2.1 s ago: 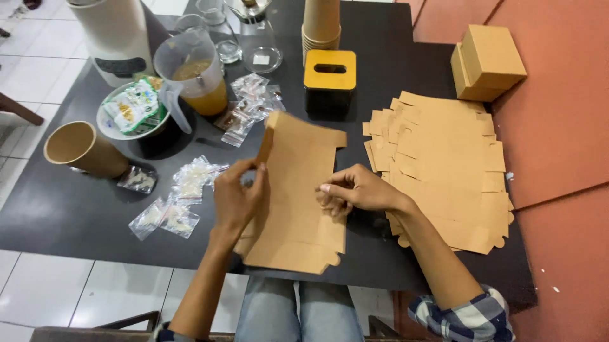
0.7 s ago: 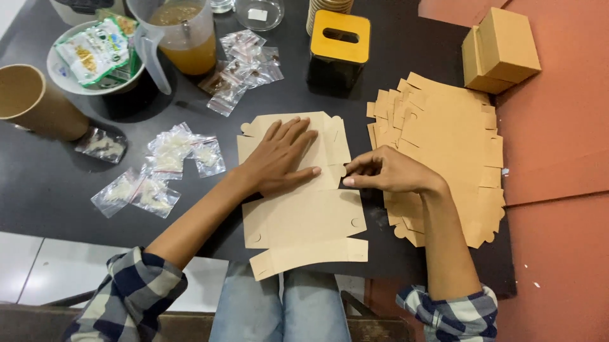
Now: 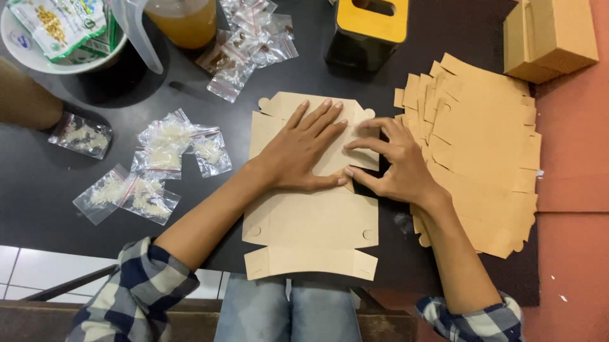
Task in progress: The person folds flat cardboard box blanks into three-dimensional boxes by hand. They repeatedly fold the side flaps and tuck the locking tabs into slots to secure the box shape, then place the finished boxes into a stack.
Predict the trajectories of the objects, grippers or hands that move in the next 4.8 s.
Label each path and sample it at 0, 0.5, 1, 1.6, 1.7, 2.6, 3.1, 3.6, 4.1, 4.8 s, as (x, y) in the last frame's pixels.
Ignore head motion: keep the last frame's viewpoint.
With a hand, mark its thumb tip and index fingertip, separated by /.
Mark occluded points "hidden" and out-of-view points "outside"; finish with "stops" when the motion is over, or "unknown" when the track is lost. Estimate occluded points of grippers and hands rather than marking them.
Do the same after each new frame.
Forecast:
left hand: (347, 184)/(348, 128) (348, 180)/(346, 128) (345, 185)/(347, 127) (344, 186)/(348, 127) (344, 185)/(348, 127) (343, 186)/(347, 127) (344, 186)/(347, 127) (245, 156)/(273, 99) (261, 176)/(268, 90) (263, 172)/(262, 84)
right hand: (347, 171)/(346, 148) (344, 192)/(342, 128) (345, 170)/(343, 126) (347, 195)/(342, 127) (346, 195)/(341, 127) (348, 194)/(343, 127) (348, 195)/(343, 128) (342, 165)/(327, 140) (310, 175)/(279, 158) (292, 176)/(284, 164)

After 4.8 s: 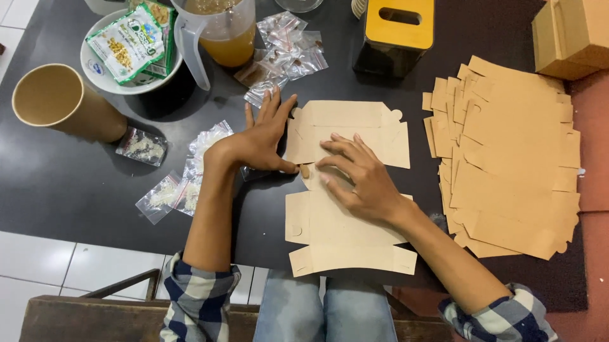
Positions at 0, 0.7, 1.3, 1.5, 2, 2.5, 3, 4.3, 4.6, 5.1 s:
left hand: (298, 176)/(295, 96) (311, 173)/(306, 105) (313, 177)/(304, 105) (312, 177)/(303, 106) (316, 175)/(304, 105) (313, 188)/(304, 104) (318, 182)/(304, 105) (316, 193)/(304, 103) (325, 179)/(305, 103) (319, 200)/(328, 114)
right hand: (326, 179)/(318, 168) (322, 183)/(331, 183) (323, 179)/(321, 173) (318, 178)/(319, 169) (313, 183)/(318, 169) (316, 184)/(319, 170) (317, 185)/(320, 171) (320, 191)/(323, 178) (323, 186)/(324, 177) (326, 180)/(325, 175)

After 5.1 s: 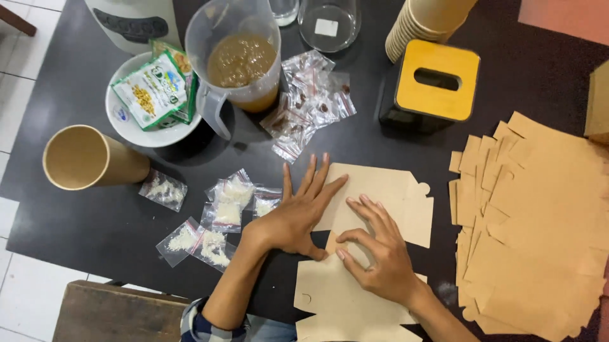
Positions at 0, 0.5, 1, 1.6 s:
left hand: (330, 260)/(347, 175) (335, 237)/(346, 177) (344, 257)/(343, 177) (338, 187)/(331, 173)
right hand: (338, 250)/(338, 244) (341, 241)/(340, 239) (353, 236)/(346, 233) (376, 224)/(370, 224)

